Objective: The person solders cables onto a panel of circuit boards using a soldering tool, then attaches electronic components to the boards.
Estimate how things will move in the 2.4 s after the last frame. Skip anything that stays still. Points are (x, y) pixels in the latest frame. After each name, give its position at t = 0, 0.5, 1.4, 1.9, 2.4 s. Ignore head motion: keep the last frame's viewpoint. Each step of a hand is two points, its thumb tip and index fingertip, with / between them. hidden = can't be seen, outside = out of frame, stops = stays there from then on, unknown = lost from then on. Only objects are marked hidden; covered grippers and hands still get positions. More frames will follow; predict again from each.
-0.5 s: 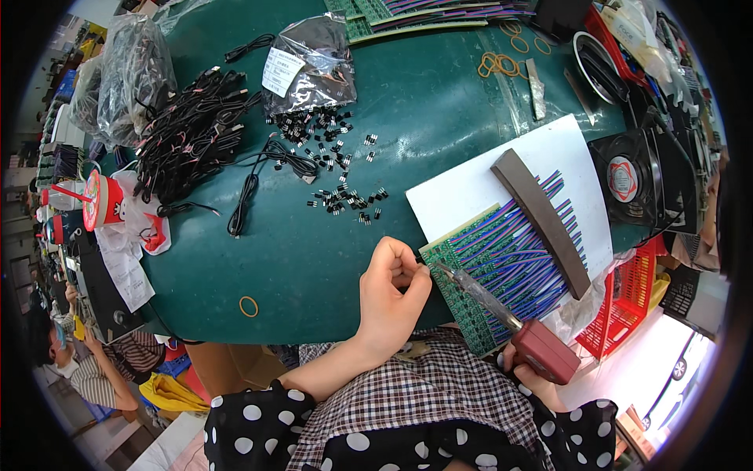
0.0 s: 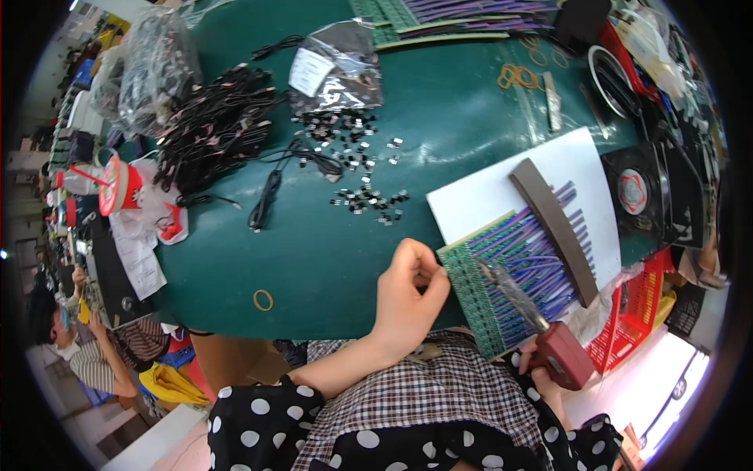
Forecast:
soldering gun with dark red body: (554, 344) (557, 338) (543, 349) (538, 352) (536, 354)
small black electronic component: hidden (347, 197) (442, 270) stops
left hand: (442, 271)/(432, 266) (335, 205)/(332, 194) (448, 280)/(445, 263) stops
right hand: (524, 374)/(526, 342) (535, 370)/(529, 338) (525, 380)/(518, 352) (512, 381)/(516, 354) (508, 384)/(521, 343)

